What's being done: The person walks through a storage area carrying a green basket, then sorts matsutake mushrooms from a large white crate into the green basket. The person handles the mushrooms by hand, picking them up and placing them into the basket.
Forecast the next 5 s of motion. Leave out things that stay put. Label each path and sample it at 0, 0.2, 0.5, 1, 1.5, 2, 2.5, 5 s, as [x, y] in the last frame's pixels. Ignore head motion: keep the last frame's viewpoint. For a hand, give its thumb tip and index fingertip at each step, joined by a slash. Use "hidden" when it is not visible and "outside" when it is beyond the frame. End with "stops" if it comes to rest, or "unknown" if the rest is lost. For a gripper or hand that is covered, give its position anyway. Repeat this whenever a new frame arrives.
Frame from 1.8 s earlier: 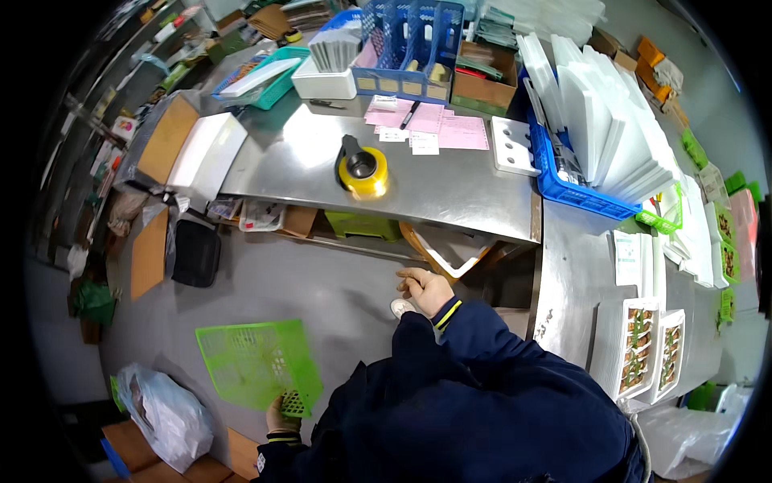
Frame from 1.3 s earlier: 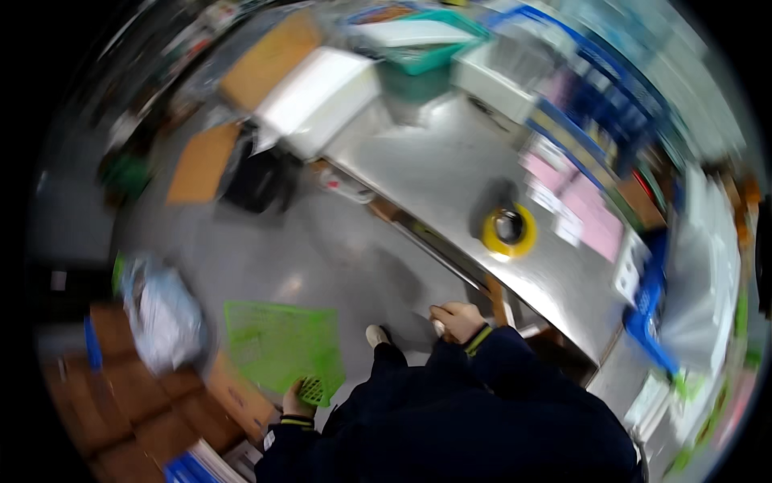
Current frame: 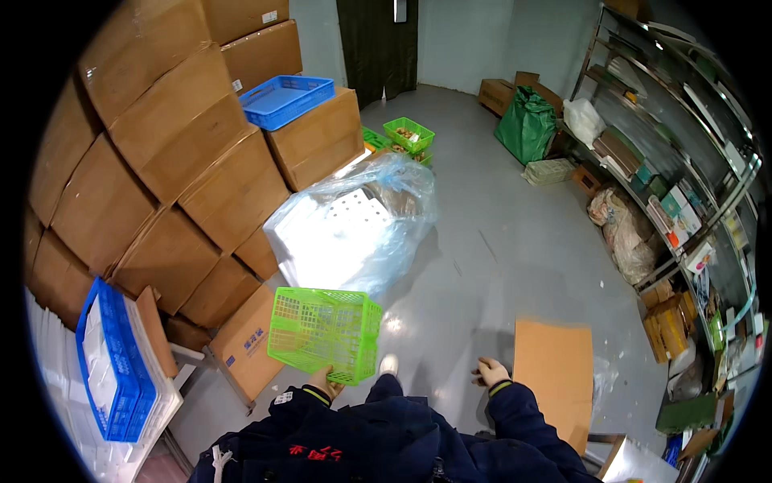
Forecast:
green plastic basket: [326, 332] [358, 270] [480, 190] [486, 135] [465, 98] [395, 99] [389, 69] [298, 61]
left hand: [332, 364]/[336, 367] [364, 298]/[365, 301] [462, 209]/[463, 214] [481, 145]/[482, 150] [462, 105]/[463, 109] [405, 103]/[407, 106] [389, 73]/[389, 75] [304, 62]/[304, 64]
right hand: [483, 366]/[481, 363] [488, 328]/[486, 327] [549, 343]/[545, 341] [529, 185]/[528, 190] [525, 171]/[526, 178] [468, 97]/[467, 100] [449, 83]/[453, 83] [340, 56]/[339, 57]

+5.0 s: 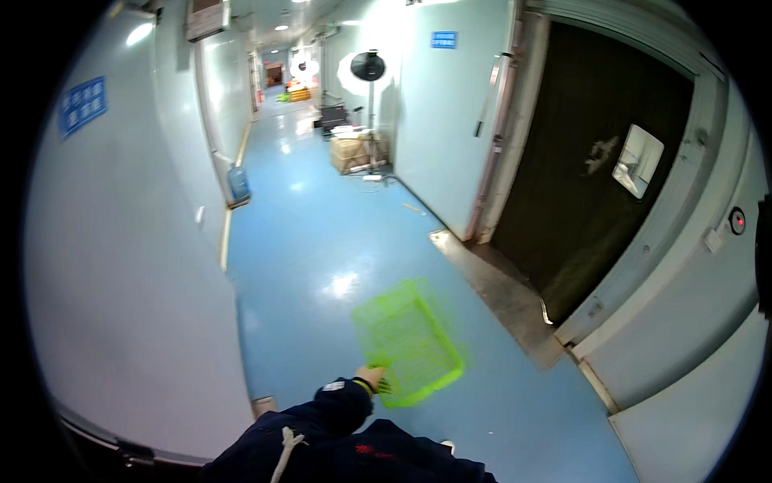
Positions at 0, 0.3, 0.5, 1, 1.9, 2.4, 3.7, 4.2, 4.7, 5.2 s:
green plastic basket: [408, 343] [364, 301] [384, 279] [502, 227] [556, 188] [533, 195] [590, 200] [583, 196] [625, 204] [640, 203]
olive door curtain panel with window: [609, 193] [609, 193] [609, 193] [609, 193] [630, 193] [625, 222] hidden hidden hidden hidden
plain olive door curtain panel: [549, 145] [549, 145] [549, 145] [549, 145] [578, 114] [569, 138] hidden hidden hidden hidden
left hand: [380, 367]/[381, 367] [362, 326]/[365, 328] [380, 297]/[376, 295] [481, 219]/[480, 218] [546, 177]/[545, 175] [525, 187]/[522, 186] [584, 197]/[582, 198] [583, 198]/[582, 200] [621, 202]/[620, 203] [636, 202]/[635, 204]
right hand: outside [548, 365]/[543, 366] [542, 305]/[538, 307] [563, 261]/[564, 263] [604, 193]/[601, 195] [630, 225]/[630, 226] [629, 240]/[627, 244] [632, 230]/[631, 232] [641, 241]/[639, 242] [648, 220]/[647, 222]

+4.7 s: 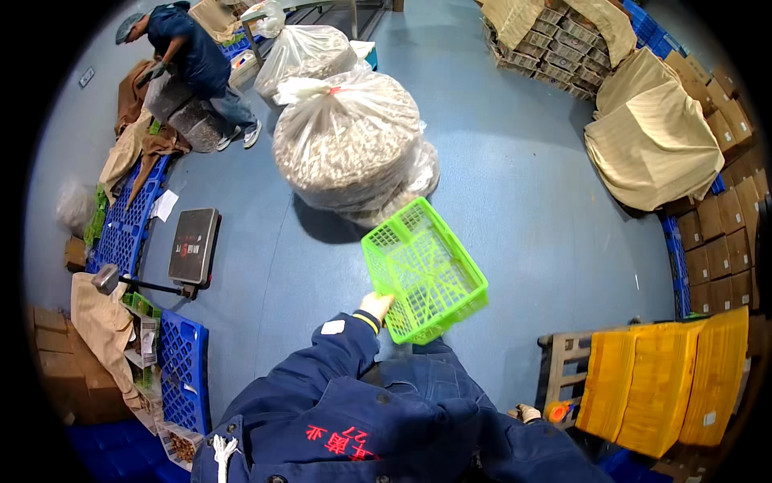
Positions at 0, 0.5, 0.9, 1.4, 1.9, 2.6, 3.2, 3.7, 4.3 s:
green plastic basket: [425, 270] [504, 163] [507, 102] [479, 56] [443, 24] outside outside outside outside
left hand: [393, 293]/[394, 294] [480, 179]/[479, 184] [487, 112]/[486, 116] [475, 65]/[473, 69] [440, 31]/[438, 35] [416, 4]/[415, 8] outside outside outside
right hand: [523, 397]/[516, 400] [553, 213]/[550, 214] [568, 228]/[563, 236] [554, 114]/[553, 120] [513, 72]/[513, 78] [455, 16]/[454, 19] [464, 24]/[465, 28] outside/[451, 0] outside

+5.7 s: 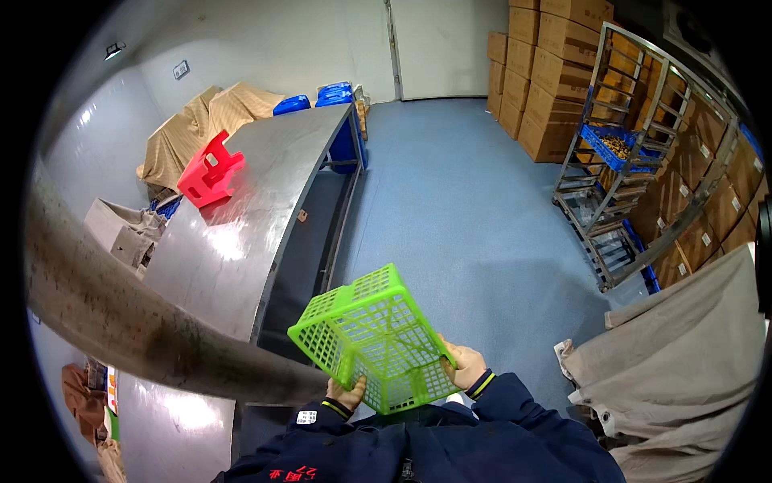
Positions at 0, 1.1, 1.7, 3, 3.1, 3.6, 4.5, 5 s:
green plastic basket: [376, 341] [387, 301] [503, 466] hidden hidden hidden hidden hidden
left hand: [363, 377]/[357, 361] [413, 319]/[408, 328] [526, 433]/[528, 441] unknown
right hand: [445, 363]/[439, 339] [431, 213]/[434, 219] [384, 356]/[390, 353] outside outside unknown

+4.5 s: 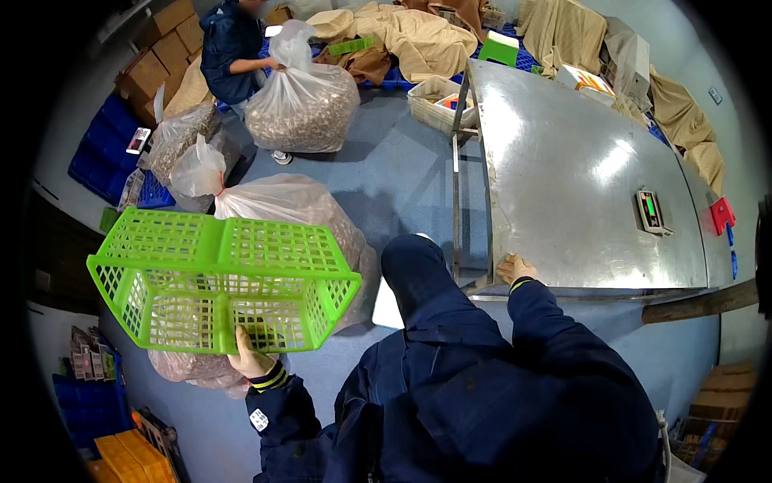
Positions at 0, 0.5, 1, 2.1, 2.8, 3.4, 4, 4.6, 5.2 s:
green plastic basket: [223, 281] [249, 238] [305, 135] [356, 29] outside [474, 28] [505, 29] [581, 65] [639, 103]
left hand: [239, 330]/[234, 320] [251, 273]/[237, 265] [289, 147]/[285, 150] [347, 33]/[347, 34] outside/[429, 2] [463, 25]/[462, 27] [494, 22]/[492, 24] [570, 60]/[571, 61] [631, 97]/[631, 99]
right hand: [513, 255]/[504, 258] [473, 140]/[479, 128] [466, 125]/[466, 123] [474, 79]/[490, 70] [472, 75]/[485, 77] [539, 92]/[551, 96] [540, 101]/[542, 105] [546, 113]/[543, 121] [651, 130]/[650, 136]

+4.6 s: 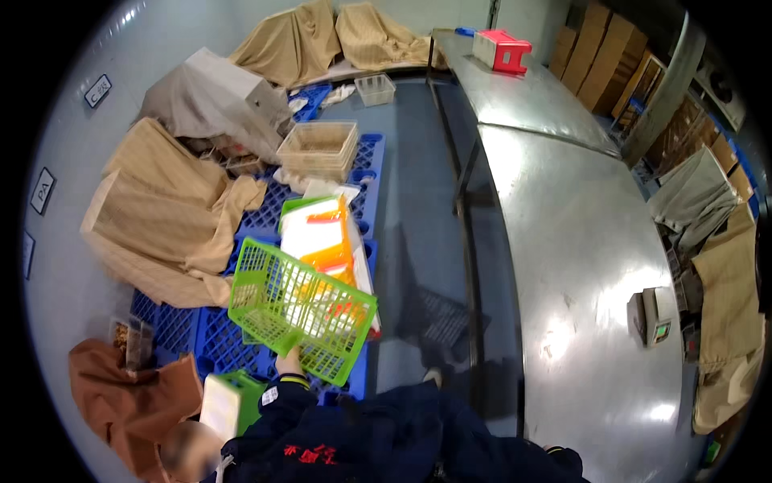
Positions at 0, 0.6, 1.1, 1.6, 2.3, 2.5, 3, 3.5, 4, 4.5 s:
green plastic basket: [302, 310] [366, 149] [352, 106] [342, 95] [309, 84] [299, 82] [279, 77] [266, 67] [244, 57] [240, 63]
beige striped cover cloth: [289, 46] [289, 46] [289, 46] [289, 46] [289, 46] [289, 46] [289, 46] [280, 50] [274, 10] [275, 28]
left hand: [297, 346]/[295, 337] [358, 169]/[357, 170] [349, 115]/[349, 119] [346, 100]/[344, 104] [321, 83]/[317, 87] [309, 81]/[307, 84] [285, 75]/[283, 78] [271, 63]/[269, 66] [250, 56]/[250, 58] [247, 61]/[246, 64]
right hand: [531, 458]/[540, 459] [466, 171]/[475, 181] [442, 93]/[442, 95] [437, 94]/[440, 99] [360, 57]/[359, 59] [343, 59]/[342, 62] [303, 50]/[306, 51] [298, 57]/[301, 60] outside [283, 7]/[284, 5]

